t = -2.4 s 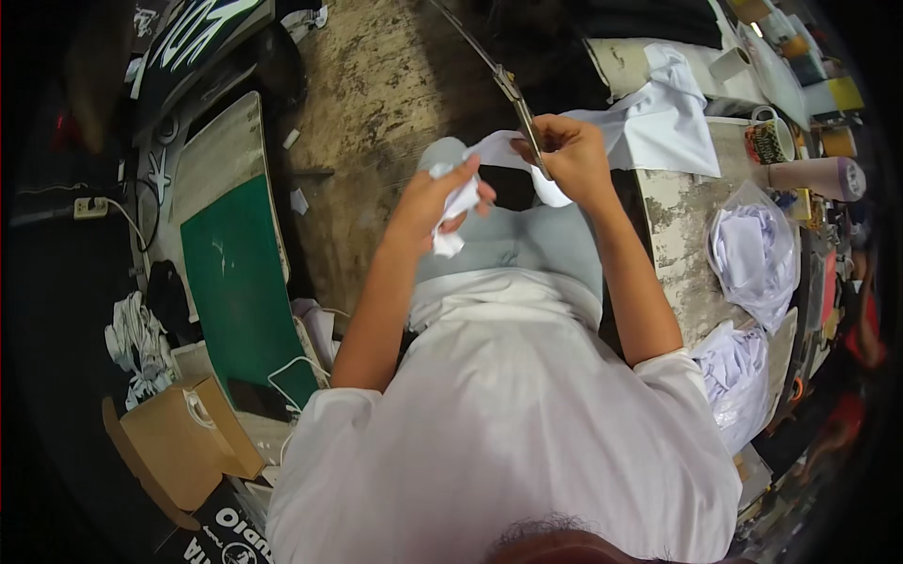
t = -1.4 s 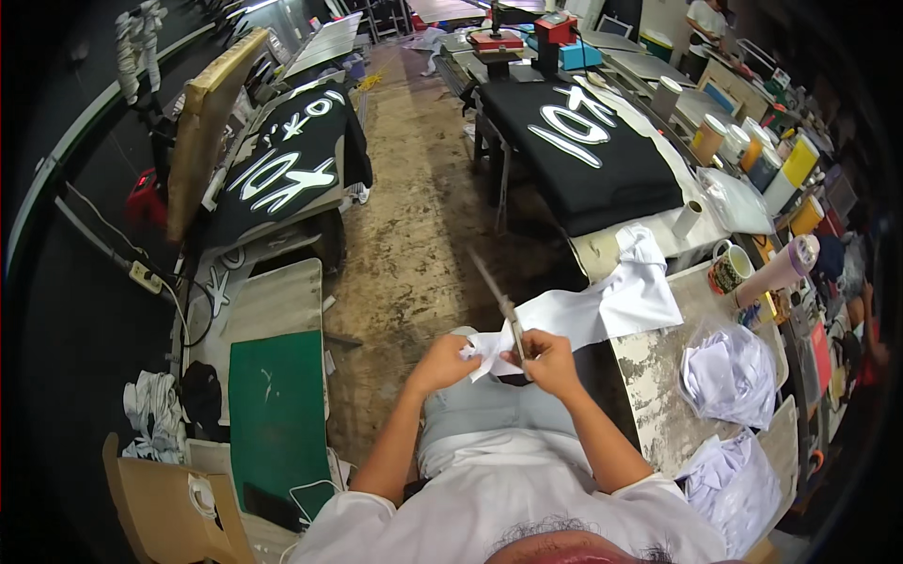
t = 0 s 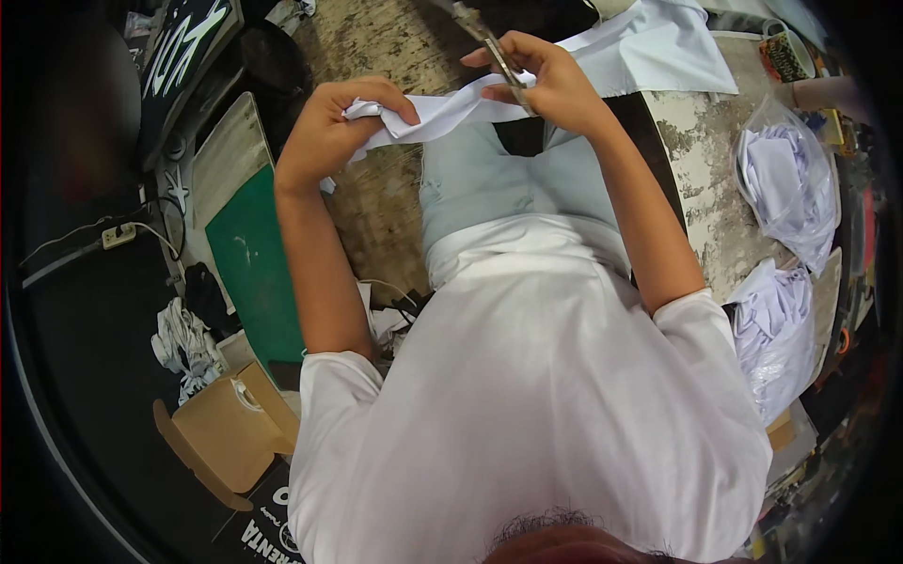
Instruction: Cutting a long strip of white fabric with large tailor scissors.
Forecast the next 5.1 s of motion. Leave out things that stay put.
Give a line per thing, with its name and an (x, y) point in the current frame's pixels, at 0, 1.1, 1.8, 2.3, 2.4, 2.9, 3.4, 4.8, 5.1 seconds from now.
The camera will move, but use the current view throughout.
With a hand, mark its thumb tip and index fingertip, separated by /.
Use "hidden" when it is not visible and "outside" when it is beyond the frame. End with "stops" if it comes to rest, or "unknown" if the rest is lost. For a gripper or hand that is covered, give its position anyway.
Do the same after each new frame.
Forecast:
large metal tailor scissors: (480, 31) (430, 159) (481, 86) (484, 86) (482, 88) (513, 98) (511, 100) (502, 112) (524, 51)
long white fabric strip: (600, 63) (583, 46) (598, 46) (591, 52) (575, 48) (601, 51) (586, 50) (627, 51) (634, 46)
bunch of white fabric scraps: (360, 116) (308, 58) (329, 99) (357, 106) (357, 97) (416, 78) (430, 88) (455, 109) (465, 118)
left hand: (375, 125)/(407, 116) (357, 32)/(360, 26) (367, 63)/(369, 62) (403, 100)/(398, 90) (402, 86)/(401, 69) (467, 56)/(453, 43) (464, 69)/(467, 58) (480, 98)/(484, 91) (490, 102)/(492, 100)
right hand: (484, 92)/(489, 68) (476, 186)/(453, 232) (522, 110)/(486, 150) (528, 124)/(519, 160) (532, 131)/(528, 162) (554, 125)/(549, 158) (595, 107)/(554, 173) (540, 137)/(554, 167) (538, 124)/(555, 115)

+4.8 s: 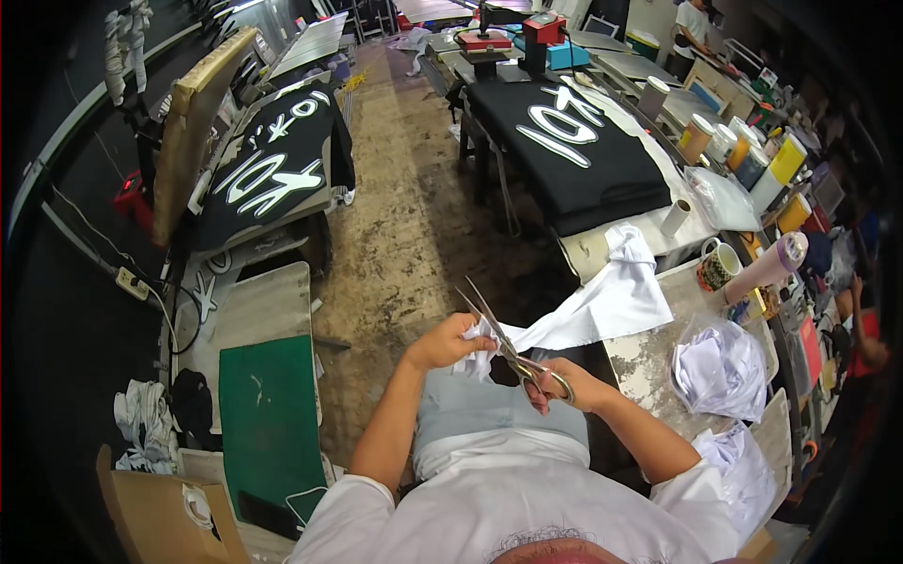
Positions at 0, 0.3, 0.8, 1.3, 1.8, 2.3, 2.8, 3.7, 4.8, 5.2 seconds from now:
large metal tailor scissors: (511, 357) (528, 314) (533, 279) (527, 295) (515, 298) (528, 307) (501, 315) (647, 202) (632, 233) (630, 243)
long white fabric strip: (593, 313) (598, 309) (612, 293) (607, 306) (600, 308) (610, 311) (592, 313) (598, 317) (588, 320) (583, 331)
bunch of white fabric scraps: (476, 348) (482, 356) (523, 325) hidden hidden hidden hidden hidden hidden hidden
left hand: (495, 344)/(496, 338) (501, 348)/(501, 345) (547, 325)/(556, 297) (716, 366)/(722, 367) (723, 341)/(719, 335) (526, 383)/(528, 384) (462, 339)/(476, 346) (530, 373)/(523, 351) (510, 366)/(498, 379) (511, 383)/(496, 393)
right hand: (534, 374)/(537, 394) (530, 365)/(540, 359) (529, 331)/(544, 330) (537, 339)/(535, 328) (531, 341)/(527, 325) (545, 349)/(542, 335) (521, 360)/(517, 349) (646, 210)/(649, 199) (617, 261)/(637, 251) (613, 265)/(640, 263)

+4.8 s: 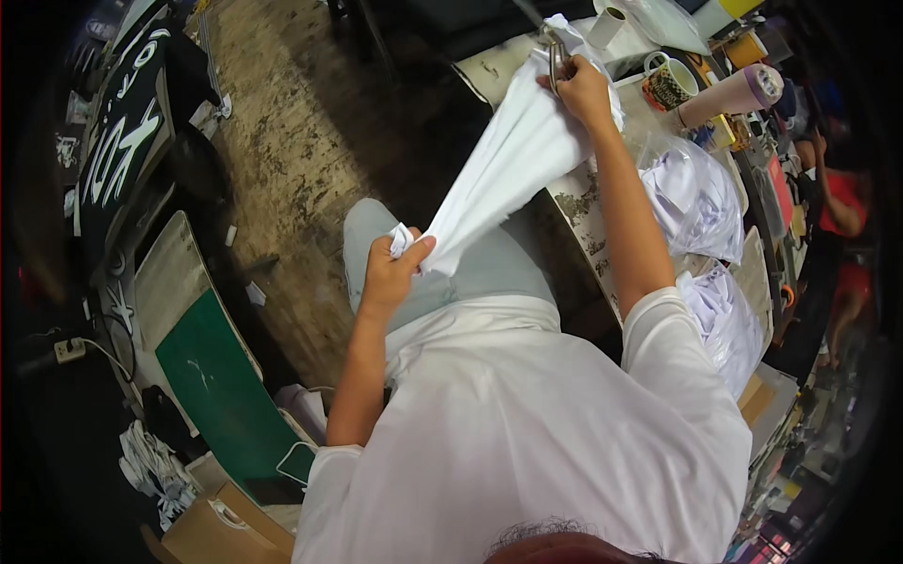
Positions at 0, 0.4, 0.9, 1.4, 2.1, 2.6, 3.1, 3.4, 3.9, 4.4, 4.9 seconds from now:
large metal tailor scissors: (552, 42) (551, 54) (561, 47) (555, 45) (491, 92) (567, 65) (568, 56) (569, 54) (575, 54) (575, 56) (562, 38)
long white fabric strip: (515, 152) (512, 166) (499, 162) (472, 186) (463, 190) (456, 183) (435, 196) (418, 199) (433, 208) (424, 185) (430, 192)
left hand: (429, 234)/(419, 255) (435, 256)/(421, 274) (337, 233)/(361, 236) (313, 250)/(321, 244) (320, 264)/(322, 263) (288, 262)/(287, 256) (291, 264)/(292, 260) (270, 259)/(269, 255) (261, 310)/(273, 299) (242, 285)/(253, 268) (265, 271)/(263, 265)
right hand: (538, 76)/(562, 64) (535, 82)/(569, 77) (558, 82)/(583, 70) (563, 80)/(579, 64) (509, 127)/(517, 99) (575, 93)/(586, 77) (579, 91)/(588, 76) (576, 90)/(590, 77) (569, 88)/(593, 76) (574, 88)/(593, 78) (553, 78)/(572, 60)

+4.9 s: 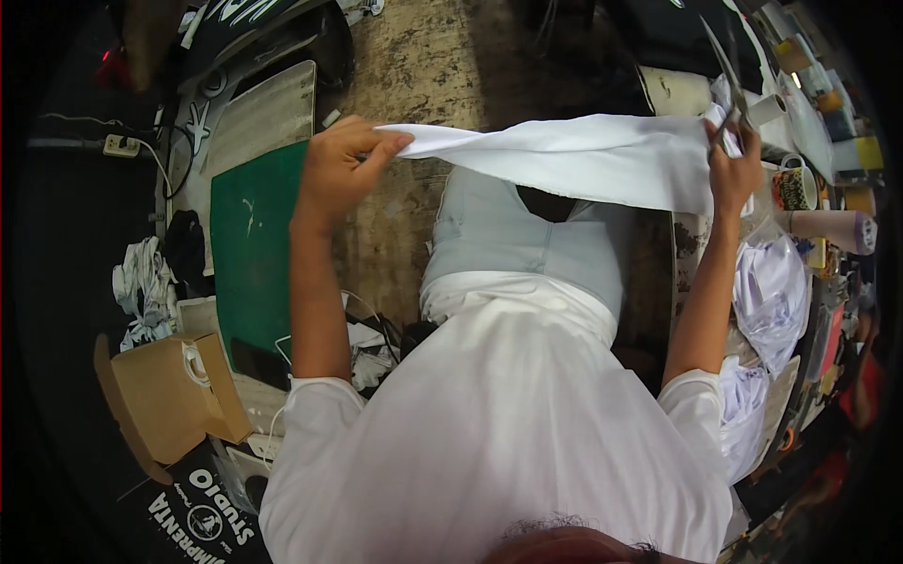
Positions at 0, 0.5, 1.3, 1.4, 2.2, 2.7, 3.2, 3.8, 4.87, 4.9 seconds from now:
large metal tailor scissors: (736, 99) (504, 121) (607, 162) (572, 193) (543, 186) (550, 194) (570, 204) stops
long white fabric strip: (586, 158) (641, 165) (653, 167) (655, 168) (652, 179) (653, 171) (669, 173) (665, 172) stops
left hand: (396, 140)/(395, 135) (454, 160)/(462, 147) (500, 101)/(513, 92) (513, 83)/(526, 75) (492, 127)/(489, 105) (496, 170)/(489, 125) (555, 165)/(566, 142) (550, 182)/(562, 154) (549, 189)/(551, 180) (550, 192)/(553, 182)
right hand: (716, 127)/(736, 122) (511, 179)/(529, 155) (601, 229)/(578, 203) (609, 256)/(545, 251) (579, 213)/(528, 243) (589, 243)/(547, 253) (598, 267)/(581, 268) (618, 254)/(578, 266) stops

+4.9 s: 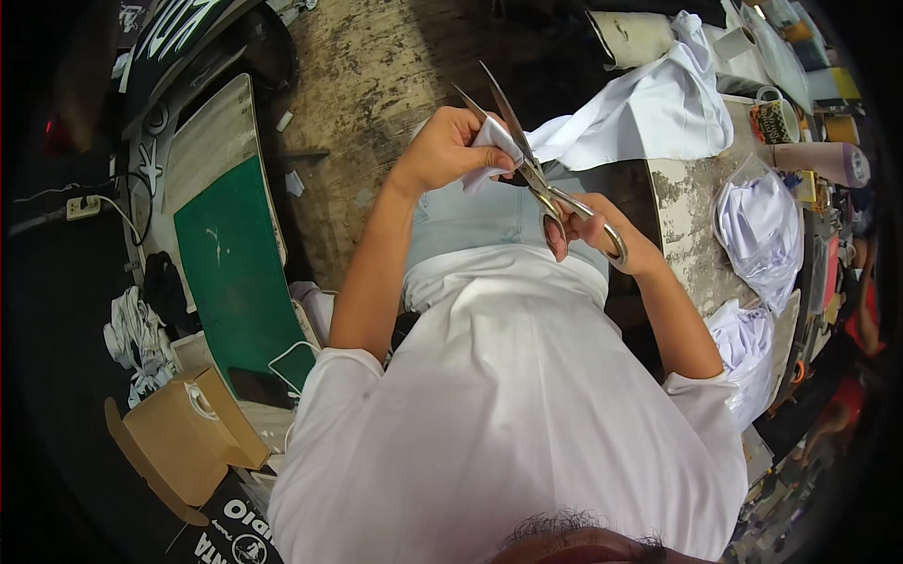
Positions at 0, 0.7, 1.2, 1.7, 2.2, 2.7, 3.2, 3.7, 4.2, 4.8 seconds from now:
large metal tailor scissors: (532, 172) (523, 169) (577, 96) (468, 37) (476, 40) (524, 4) (496, 3) outside (548, 37) (597, 41)
long white fabric strip: (632, 121) (635, 119) (629, 109) (623, 120) (649, 118) (671, 113) (672, 117) (665, 119) (660, 118) (677, 112)
small white fabric piece: hidden (482, 147) (426, 124) (398, 138) (442, 93) (353, 67) (447, 71) (409, 38) (383, 74) (403, 36)
left hand: (512, 161)/(513, 150) (497, 157)/(507, 143) (440, 94)/(456, 89) (390, 77)/(432, 71) (490, 113)/(481, 53) (371, 35)/(386, 50) (490, 95)/(487, 70) (465, 45)/(454, 41) (430, 90)/(424, 71) (455, 51)/(449, 37)
right hand: (595, 221)/(561, 232) (569, 225)/(565, 236) (567, 171)/(578, 155) (471, 94)/(484, 80) (505, 105)/(517, 90) (526, 77)/(531, 53) (531, 82)/(540, 74) (501, 65)/(533, 58) (550, 101)/(568, 89) (580, 98)/(597, 85)

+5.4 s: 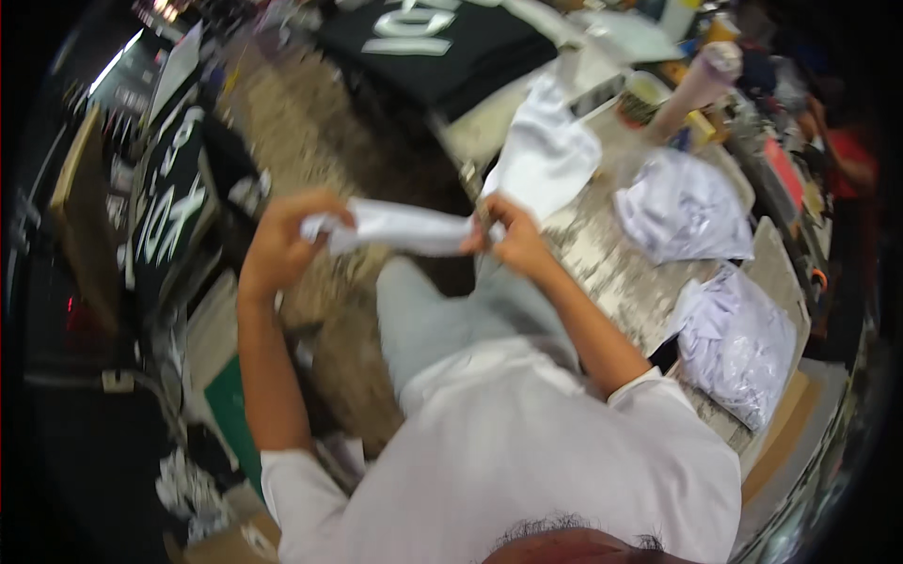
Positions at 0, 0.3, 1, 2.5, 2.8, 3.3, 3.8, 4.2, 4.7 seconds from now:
large metal tailor scissors: (483, 219) (472, 241) (392, 283) (423, 247) (431, 237) (433, 248) (436, 260) (427, 259) (433, 248)
long white fabric strip: (525, 172) (507, 198) (476, 208) (473, 205) (490, 196) (493, 197) (495, 197) (492, 196) (488, 186)
small white fabric piece: (316, 227) (312, 223) (289, 256) (323, 203) (354, 220) (360, 233) (364, 252) (371, 246) (385, 230)
left hand: (320, 236)/(341, 223) (310, 227)/(331, 222) (328, 240)/(321, 243) (335, 204)/(336, 184) (383, 224)/(384, 221) (392, 243)/(389, 231) (392, 269)/(399, 245) (402, 260)/(404, 228) (411, 242)/(417, 225)
right hand: (464, 243)/(478, 222) (538, 286)/(483, 276) (424, 307)/(397, 330) (466, 279)/(466, 288) (471, 273)/(474, 280) (467, 262)/(471, 288) (484, 260)/(468, 301) (483, 269)/(472, 299) (488, 259)/(469, 291)

